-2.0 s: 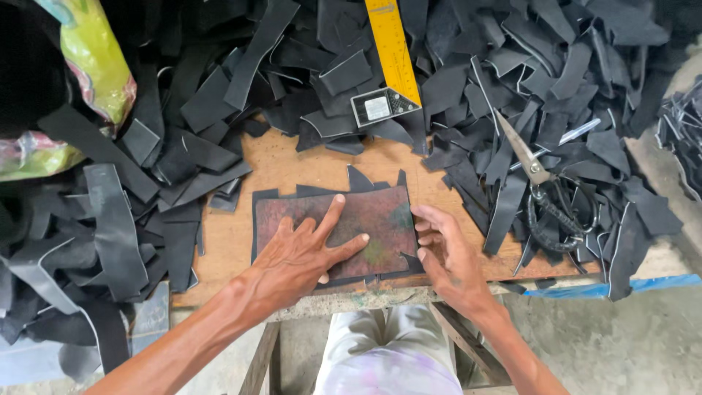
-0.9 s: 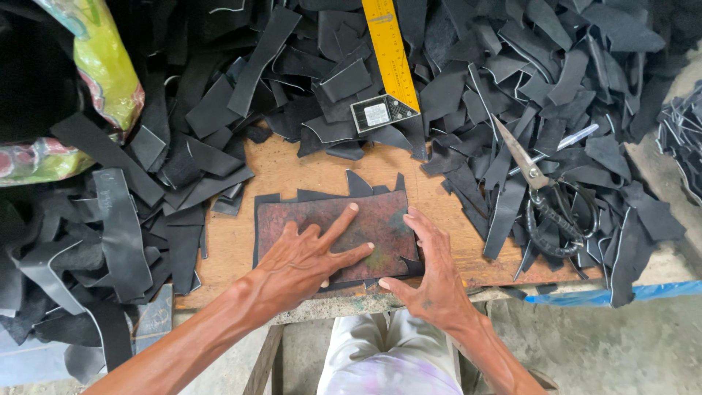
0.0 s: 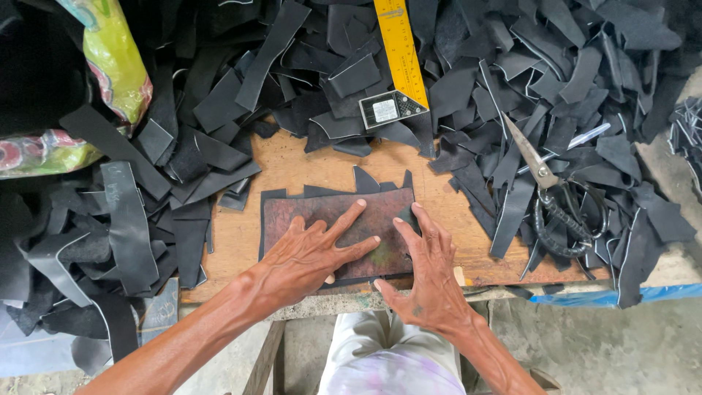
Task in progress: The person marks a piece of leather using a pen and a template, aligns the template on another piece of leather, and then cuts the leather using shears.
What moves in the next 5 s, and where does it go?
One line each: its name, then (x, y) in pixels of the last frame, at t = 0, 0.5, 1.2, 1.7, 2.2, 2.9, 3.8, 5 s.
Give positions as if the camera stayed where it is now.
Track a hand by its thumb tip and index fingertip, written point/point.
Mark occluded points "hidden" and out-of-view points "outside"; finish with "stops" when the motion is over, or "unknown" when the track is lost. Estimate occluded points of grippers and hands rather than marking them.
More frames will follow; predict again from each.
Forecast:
left hand: (324, 266)/(376, 240) (326, 263)/(381, 245) (327, 264)/(385, 244) (320, 266)/(373, 232) (337, 254)/(388, 239) (335, 254)/(391, 239) (317, 260)/(375, 230) (324, 273)/(353, 223)
right hand: (380, 286)/(399, 219) (383, 285)/(407, 214) (395, 198)/(392, 192) (394, 175)/(383, 167) (426, 228)/(423, 192) (413, 278)/(432, 216) (434, 255)/(416, 220) (371, 253)/(383, 211)

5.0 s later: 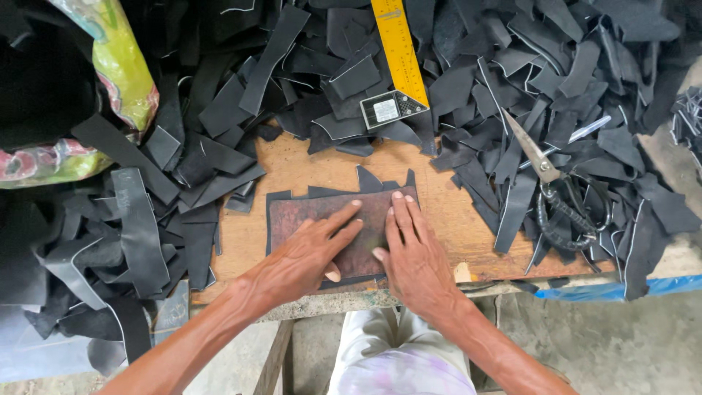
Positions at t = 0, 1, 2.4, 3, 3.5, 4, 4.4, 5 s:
left hand: (331, 272)/(359, 221) (255, 263)/(248, 214) (265, 273)/(263, 245) (270, 256)/(265, 213) (301, 262)/(291, 222) (304, 265)/(311, 215) (305, 264)/(313, 216) (339, 264)/(358, 222)
right hand: (377, 250)/(388, 209) (322, 263)/(313, 206) (312, 262)/(304, 202) (310, 264)/(308, 202) (327, 268)/(325, 209) (406, 246)/(386, 220) (344, 262)/(344, 213) (361, 266)/(366, 212)

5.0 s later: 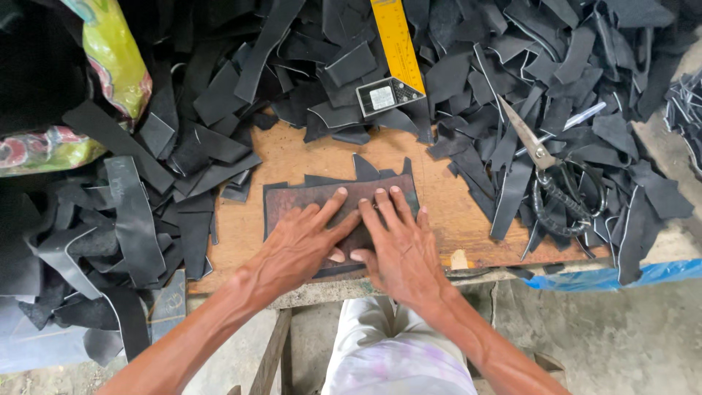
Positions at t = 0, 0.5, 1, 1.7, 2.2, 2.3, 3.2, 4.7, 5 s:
translucent white pen: (581, 117) (581, 117) (581, 117) (581, 117) (581, 117) (581, 117) (573, 70) (428, 199) (425, 210)
left hand: (337, 254)/(356, 211) (339, 251)/(386, 219) (338, 253)/(383, 219) (327, 248)/(349, 190) (331, 214)/(346, 181) (399, 182)/(420, 142) (595, 12)/(576, 14) (428, 232)/(427, 228) (425, 242)/(418, 235)
right hand: (360, 255)/(365, 200) (438, 259)/(425, 200) (434, 255)/(401, 209) (332, 256)/(348, 203) (309, 261)/(319, 202) (308, 263)/(320, 212) (315, 257)/(322, 210) (330, 259)/(319, 208) (331, 259)/(321, 208)

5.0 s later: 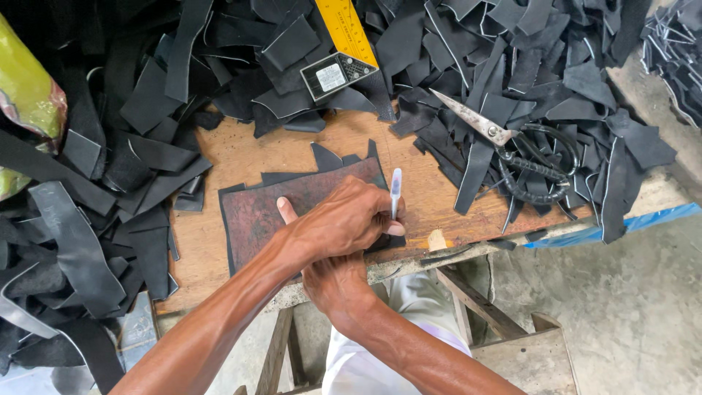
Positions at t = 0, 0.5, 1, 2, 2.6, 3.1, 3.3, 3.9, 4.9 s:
translucent white pen: (395, 194) (395, 197) (390, 203) (384, 207) (383, 212) (410, 171) (410, 175) (389, 111) (398, 117)
left hand: (399, 229)/(391, 222) (378, 221)/(387, 206) (388, 233)/(392, 226) (365, 207)/(348, 180) (400, 227)/(412, 225) (400, 204)/(405, 201) (401, 208)/(406, 204) (385, 147)/(376, 145) (403, 146)/(395, 146)
right hand: (309, 256)/(288, 205) (308, 256)/(290, 210) (311, 256)/(289, 206) (305, 258)/(292, 216) (305, 254)/(283, 204) (300, 256)/(288, 206) (300, 255)/(288, 207) (289, 259)/(299, 211) (289, 257)/(295, 207)

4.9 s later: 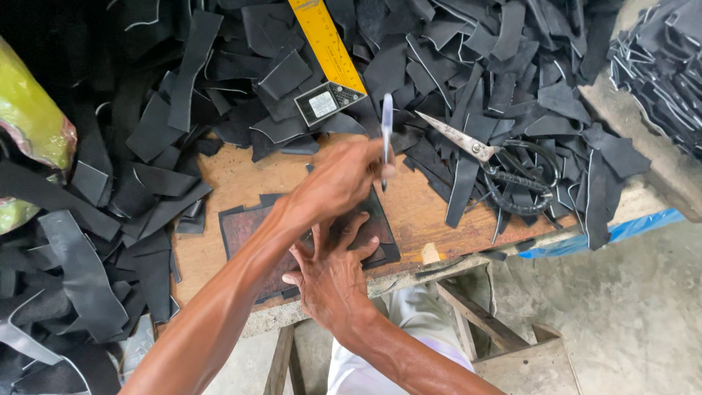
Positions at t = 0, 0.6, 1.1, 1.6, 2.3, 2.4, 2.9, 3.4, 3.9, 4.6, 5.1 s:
translucent white pen: (386, 139) (407, 194) (375, 140) (369, 136) (350, 155) (349, 155) (349, 159) (347, 154) (341, 153) (335, 155) (311, 169)
left hand: (392, 166)/(385, 166) (397, 222)/(396, 221) (373, 170)/(371, 163) (362, 165)/(365, 158) (345, 174)/(358, 158) (347, 173)/(359, 158) (356, 171)/(357, 162) (357, 169)/(355, 163) (341, 174)/(350, 160) (340, 172)/(347, 164) (320, 179)/(325, 173)
right hand: (289, 275)/(293, 227) (301, 274)/(285, 226) (290, 275)/(301, 233) (289, 275)/(303, 241) (297, 272)/(310, 236) (296, 272)/(306, 234) (297, 272)/(302, 232) (296, 274)/(304, 232) (295, 272)/(302, 231) (295, 272)/(302, 232) (296, 270)/(300, 224)

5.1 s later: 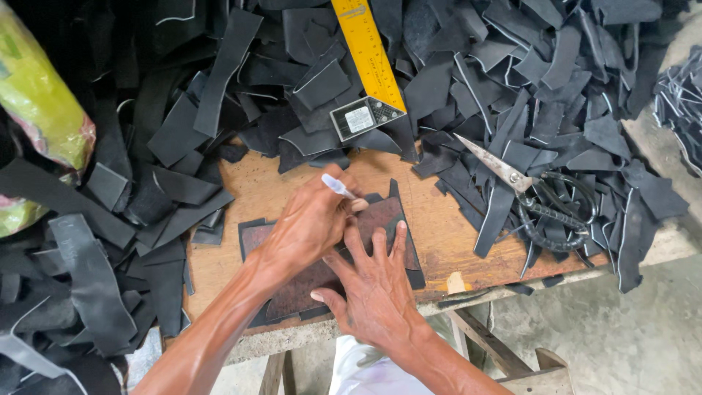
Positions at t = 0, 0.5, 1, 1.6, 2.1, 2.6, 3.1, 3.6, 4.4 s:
translucent white pen: (341, 189) (351, 186) (361, 150) (329, 162) (333, 182) (328, 185) (326, 175) (247, 167) (290, 189)
left hand: (350, 201)/(355, 194) (371, 201)/(371, 191) (377, 180)/(374, 182) (350, 186)/(346, 190) (357, 204)/(352, 194) (342, 205)/(338, 203) (348, 194)/(351, 191) (286, 184)/(294, 185) (296, 214)/(288, 205)
right hand: (316, 294)/(323, 244) (316, 295)/(325, 248) (316, 294)/(324, 242) (317, 294)/(320, 236) (318, 293)/(320, 237) (318, 294)/(324, 242) (317, 293)/(320, 237) (320, 291)/(312, 231) (319, 288)/(292, 235)

